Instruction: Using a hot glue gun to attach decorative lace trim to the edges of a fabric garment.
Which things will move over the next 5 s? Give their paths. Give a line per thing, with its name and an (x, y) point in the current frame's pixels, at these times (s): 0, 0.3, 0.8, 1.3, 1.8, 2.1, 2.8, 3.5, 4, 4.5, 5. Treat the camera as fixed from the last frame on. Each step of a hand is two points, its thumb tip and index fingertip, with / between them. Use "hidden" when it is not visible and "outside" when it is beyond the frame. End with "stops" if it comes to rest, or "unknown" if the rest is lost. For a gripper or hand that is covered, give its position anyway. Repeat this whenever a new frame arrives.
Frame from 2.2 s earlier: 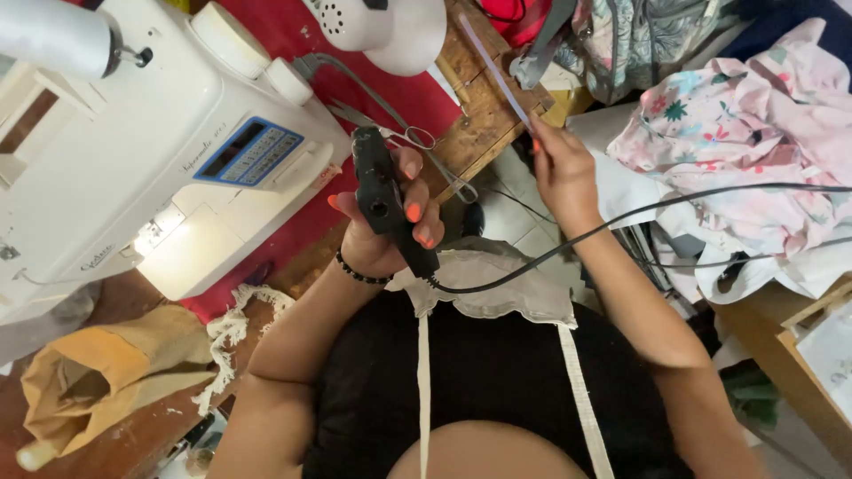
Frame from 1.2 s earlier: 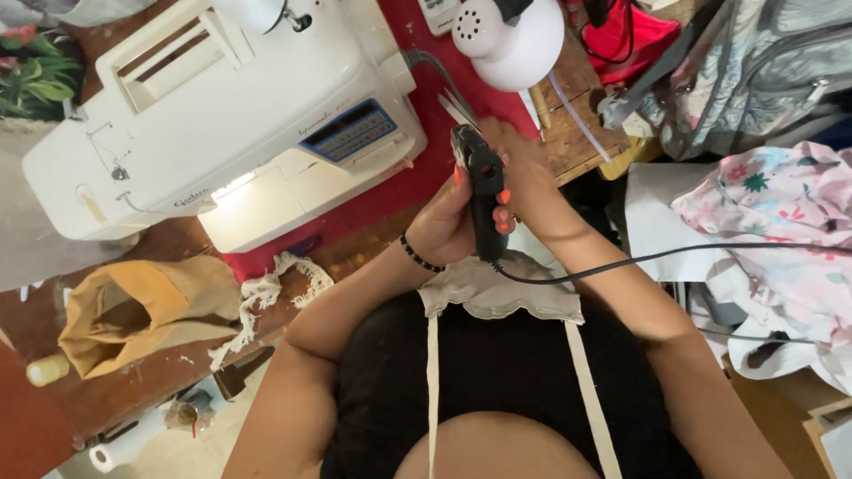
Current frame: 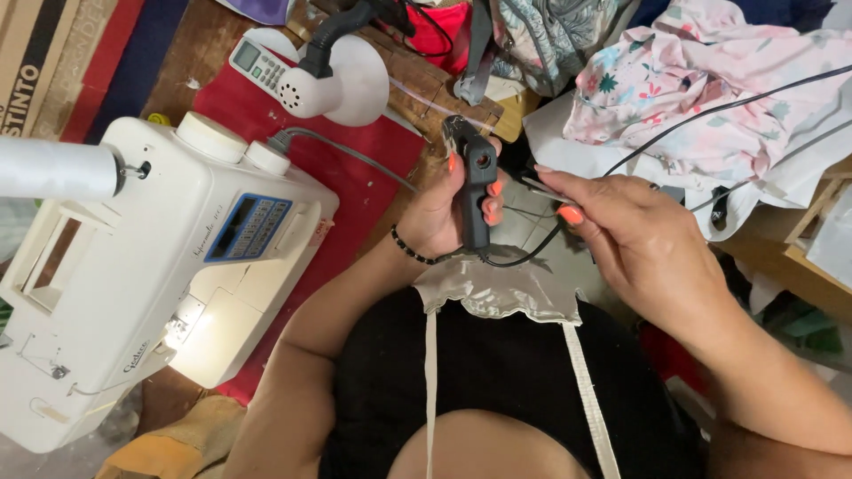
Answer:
black hot glue gun: (475, 166) (480, 167) (480, 163) (482, 172) (472, 166) (488, 175) (500, 177) (501, 183) (507, 192) (503, 195) (497, 195)
metal scissors: (551, 194) (566, 190) (570, 197) (590, 195) (573, 192) (578, 215) (579, 216) (580, 219) (580, 223) (594, 226) (594, 235)
left hand: (456, 156)/(495, 154) (457, 153)/(501, 156) (504, 193)/(502, 195) (521, 210)/(512, 156) (503, 205)/(509, 161) (517, 210)/(507, 162) (529, 215)/(507, 161) (527, 216)/(499, 157) (536, 226)/(507, 185) (530, 231)/(514, 185) (525, 234)/(518, 188)
right hand: (569, 215)/(543, 170) (584, 207)/(574, 186) (582, 193)/(597, 189) (591, 192)/(612, 201) (573, 188)/(589, 193) (581, 184)/(588, 197) (576, 196)/(587, 209) (589, 200)/(587, 211) (575, 215)/(587, 221) (590, 213)/(597, 219) (590, 218)/(595, 222)

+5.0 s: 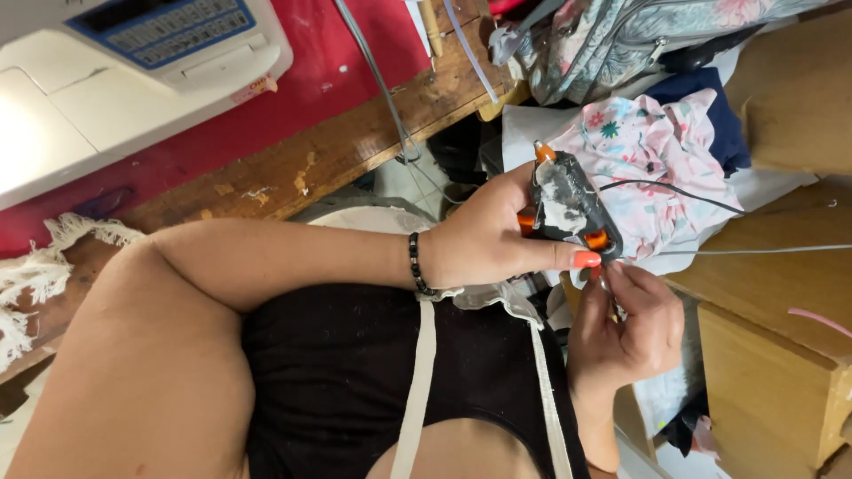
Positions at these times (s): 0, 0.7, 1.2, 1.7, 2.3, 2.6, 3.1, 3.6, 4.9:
black hot glue gun: (571, 205) (563, 204) (558, 207) (552, 219) (550, 199) (517, 198) (520, 186) (556, 196) (554, 219)
metal scissors: (606, 282) (601, 285) (600, 286) (594, 292) (591, 276) (634, 272) (609, 256) (603, 266) (590, 275)
left hand: (587, 263)/(590, 209) (589, 264)/(593, 230) (581, 267)/(588, 231) (570, 278)/(583, 227) (570, 247)/(584, 211) (517, 200)/(551, 155) (524, 184)/(554, 140) (573, 241)/(586, 195) (575, 271)/(575, 238)
right hand: (607, 265)/(613, 271) (602, 265)/(610, 271) (603, 269)/(606, 275) (592, 277)/(602, 284) (600, 272)/(614, 269) (643, 275)/(666, 271) (633, 271)/(637, 251) (629, 272)/(632, 261) (606, 270)/(604, 269)

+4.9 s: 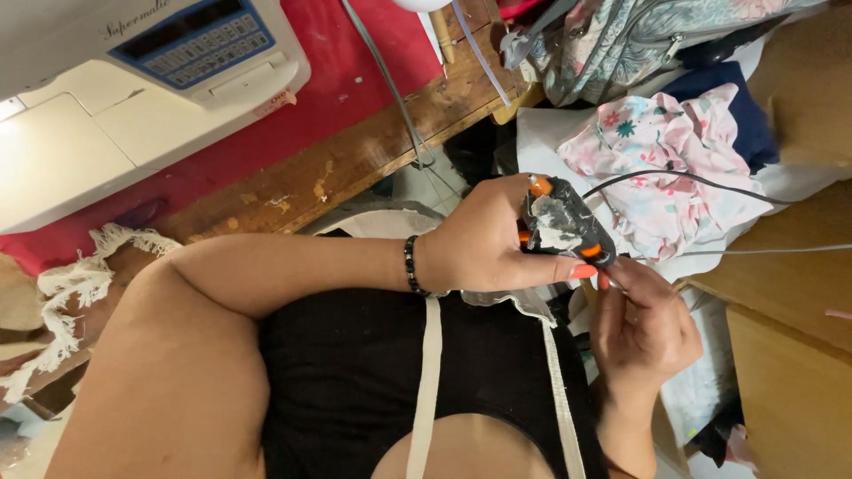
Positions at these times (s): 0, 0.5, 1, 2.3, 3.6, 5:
black hot glue gun: (564, 222) (560, 224) (553, 220) (552, 218) (542, 216) (543, 224)
metal scissors: (606, 277) (608, 285) (606, 285) (600, 289) stops
left hand: (587, 272)/(586, 240) (584, 269)/(581, 238) (580, 270)/(576, 245) (577, 272)/(573, 253) (570, 268)/(557, 256) (567, 275)/(545, 270)
right hand: (622, 272)/(619, 270) (612, 281)/(619, 280) (606, 280)/(611, 279) (602, 277)/(606, 280) (601, 282)/(598, 280) (600, 287)/(604, 290)

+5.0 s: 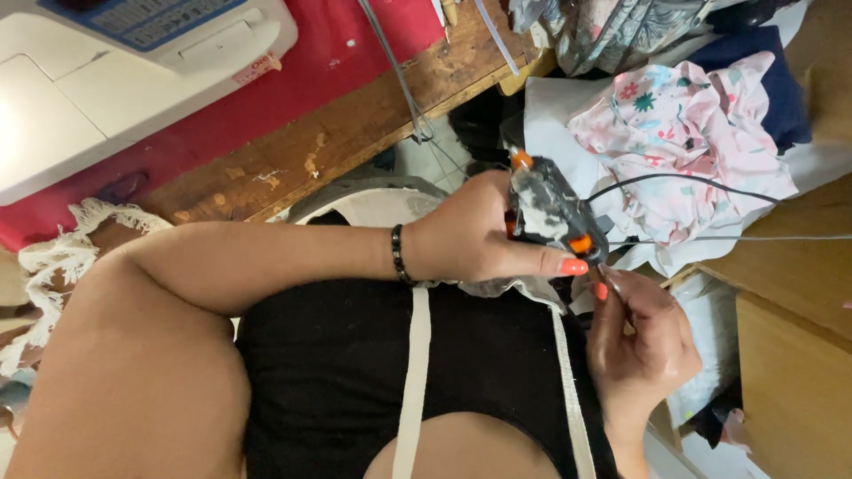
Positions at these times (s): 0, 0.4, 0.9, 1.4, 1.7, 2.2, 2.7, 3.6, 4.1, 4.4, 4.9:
black hot glue gun: (552, 209) (547, 239) (548, 228) (518, 213) (491, 257) (467, 277) (472, 278) (477, 271) (477, 250) (470, 256) (473, 272)
metal scissors: (608, 283) (639, 283) (605, 258) (543, 284) (522, 320) (491, 334) (494, 331) (494, 322) (489, 305) (485, 303) (504, 322)
left hand: (577, 267)/(553, 260) (542, 294)/(574, 230) (523, 235)/(530, 224) (500, 305)/(573, 208) (458, 344)/(532, 254) (440, 339)/(514, 248) (436, 338)/(516, 236) (461, 337)/(506, 267) (481, 326)/(512, 257) (487, 322)/(507, 249) (480, 335)/(511, 268)
right hand: (611, 277)/(615, 281) (640, 278)/(645, 288) (594, 253)/(596, 251) (554, 300)/(557, 284) (538, 325)/(536, 308) (510, 343)/(504, 322) (510, 332)/(508, 317) (511, 317)/(502, 303) (501, 305)/(496, 290) (499, 304)/(491, 293) (524, 331)/(515, 314)

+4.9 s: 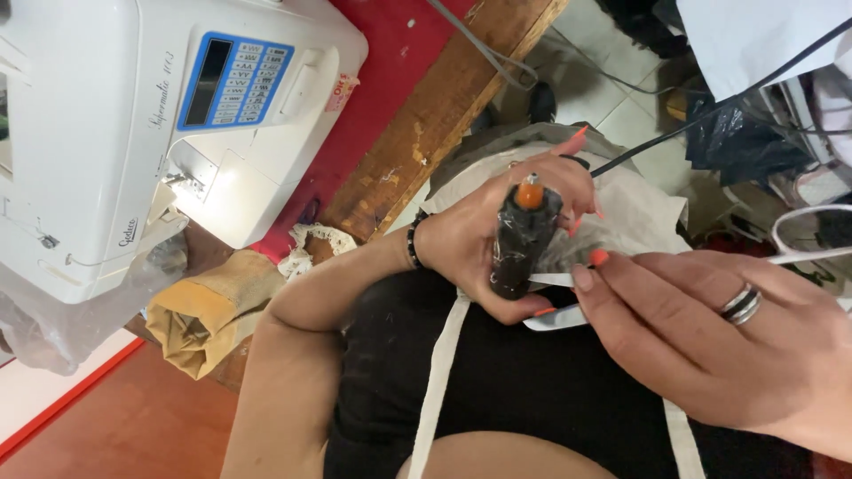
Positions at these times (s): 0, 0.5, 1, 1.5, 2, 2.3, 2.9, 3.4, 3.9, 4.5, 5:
black hot glue gun: (523, 239) (535, 250) (547, 252) (540, 237) (554, 265) (536, 242) (546, 240) (547, 234) (557, 210) (562, 227) (509, 246)
metal scissors: (574, 295) (568, 308) (568, 313) (582, 303) (570, 325) (577, 303) (579, 292) (579, 291) (561, 267) (572, 286) (659, 315)
left hand: (548, 312)/(570, 227) (546, 321)/(582, 231) (535, 329)/(589, 242) (545, 317)/(581, 241) (551, 325)/(601, 240) (555, 310)/(589, 220) (554, 327)/(590, 241) (554, 331)/(588, 245) (546, 331)/(587, 219) (549, 340)/(593, 228) (530, 315)/(559, 229)
right hand: (607, 305)/(588, 285) (593, 314)/(591, 295) (603, 306)/(582, 284) (620, 314)/(597, 274) (605, 326)/(586, 298) (590, 300)/(582, 276) (598, 299)/(585, 274) (595, 295)/(590, 272) (539, 286)/(604, 261) (562, 289)/(578, 270) (636, 321)/(637, 283)

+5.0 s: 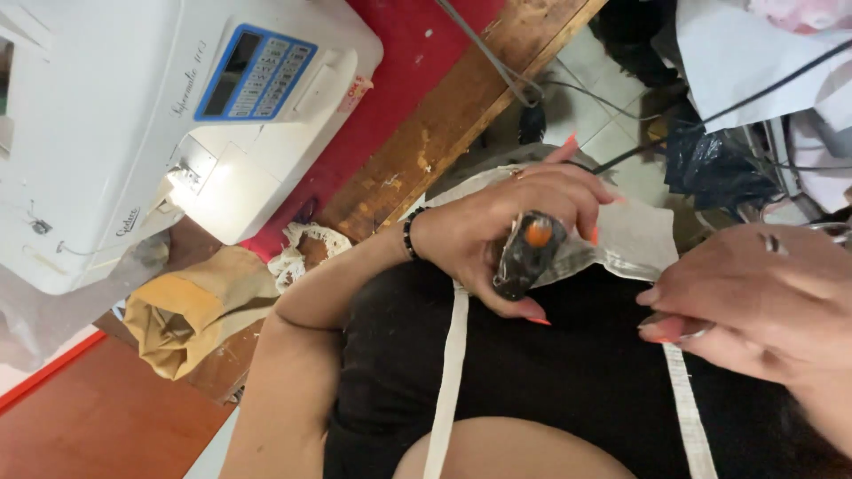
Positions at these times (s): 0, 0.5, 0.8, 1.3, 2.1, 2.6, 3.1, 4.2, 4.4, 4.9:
black hot glue gun: (528, 253) (501, 130) (500, 142) (479, 105) (554, 77) (562, 102) (558, 97) (556, 100) (558, 101) (573, 105)
metal scissors: (672, 325) outside outside outside stops
translucent glue stick: hidden outside outside outside outside (802, 231) (846, 251) (851, 256) stops
left hand: (544, 321)/(580, 240) (533, 225)/(537, 134) (520, 224)/(529, 158) (465, 184)/(507, 101) (508, 35)/(584, 72) (516, 61)/(596, 97) (520, 50)/(593, 94) (521, 47)/(592, 100) (522, 50)/(592, 104) (538, 79)/(601, 115)
right hand: (649, 330)/(652, 294) (652, 3)/outside outside outside outside (759, 187)/(757, 170) (724, 199)/(727, 175) (740, 195)/(736, 173) (735, 196)/(736, 173) (729, 203)/(720, 182)

